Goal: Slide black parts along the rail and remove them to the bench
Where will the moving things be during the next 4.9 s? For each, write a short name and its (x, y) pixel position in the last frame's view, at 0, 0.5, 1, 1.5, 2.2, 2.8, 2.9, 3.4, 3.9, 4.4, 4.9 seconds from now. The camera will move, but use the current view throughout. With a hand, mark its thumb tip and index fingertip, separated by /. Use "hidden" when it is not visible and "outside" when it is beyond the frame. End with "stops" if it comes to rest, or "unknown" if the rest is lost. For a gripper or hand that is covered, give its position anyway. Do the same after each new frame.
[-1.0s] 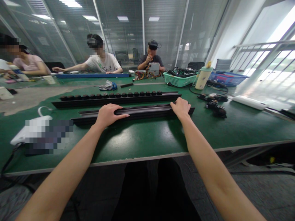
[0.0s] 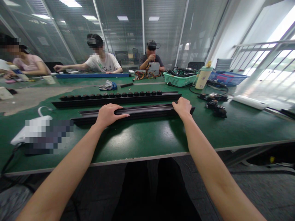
small black plastic part: (178, 103) (180, 102) (181, 102) (182, 102) (182, 102) (182, 102) (182, 103) (184, 102) (186, 103) (186, 103) (188, 103)
right hand: (175, 103)/(177, 103) (177, 103)/(180, 103) (178, 103)/(181, 103) (178, 102)/(182, 102) (180, 103)/(185, 101) (176, 104)/(181, 102) (176, 104)/(181, 103) (177, 104)/(181, 104) (180, 103)/(183, 104) (181, 103)/(184, 104) (184, 103)/(187, 103)

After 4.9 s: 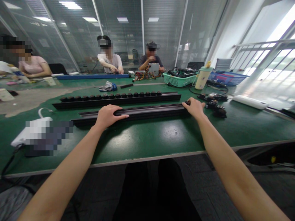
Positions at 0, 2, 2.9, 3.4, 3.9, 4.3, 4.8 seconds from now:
small black plastic part: (188, 103) (217, 110) hidden hidden hidden hidden hidden
small black plastic part: hidden (111, 112) (129, 110) (130, 110) (132, 110) stops
left hand: (128, 116)/(123, 110) (97, 105)/(97, 110) (117, 108)/(117, 113) (121, 110)/(120, 113) stops
right hand: (184, 103)/(187, 104) (209, 100)/(209, 101) (125, 114)/(130, 109) (127, 112)/(129, 109) (129, 110)/(131, 109) stops

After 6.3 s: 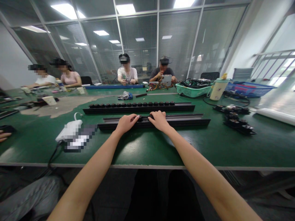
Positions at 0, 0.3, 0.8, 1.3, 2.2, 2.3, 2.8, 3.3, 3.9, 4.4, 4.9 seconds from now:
small black plastic part: (151, 115) (151, 115) (153, 116) (154, 115) (155, 115) (155, 115) (156, 115) (158, 115) (159, 115) stops
right hand: (149, 117)/(150, 117) (149, 117)/(150, 116) (150, 117)/(151, 117) (151, 117)/(152, 117) (153, 117)/(154, 117) (153, 117)/(154, 116) (154, 117)/(155, 116) (154, 118)/(156, 116) (156, 117)/(157, 116) stops

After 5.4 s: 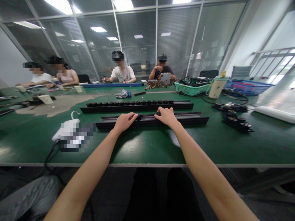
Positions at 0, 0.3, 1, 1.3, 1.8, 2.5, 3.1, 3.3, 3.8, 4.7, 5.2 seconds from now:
small black plastic part: (159, 113) (160, 113) (162, 113) (163, 113) (165, 112) stops
right hand: (156, 115)/(158, 114) (157, 115)/(159, 114) (159, 115)/(161, 114) (160, 115)/(162, 114) (161, 115)/(164, 113) (163, 115)/(165, 112) stops

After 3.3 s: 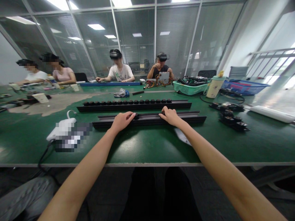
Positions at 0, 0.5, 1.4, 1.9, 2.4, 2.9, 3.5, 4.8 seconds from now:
right hand: (160, 114)/(162, 112) (160, 113)/(161, 113) (161, 113)/(162, 113) (161, 112)/(163, 113) (162, 112)/(164, 113) (163, 112)/(164, 113) (162, 113)/(164, 114) (165, 112)/(167, 112)

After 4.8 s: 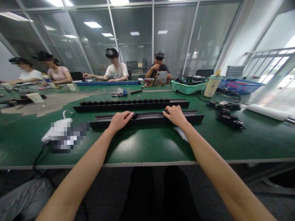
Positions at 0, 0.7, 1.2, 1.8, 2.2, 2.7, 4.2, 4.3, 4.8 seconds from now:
right hand: (164, 112)/(166, 112) (164, 112)/(166, 112) (165, 112)/(170, 112) (166, 112)/(171, 111) (167, 112)/(172, 111) stops

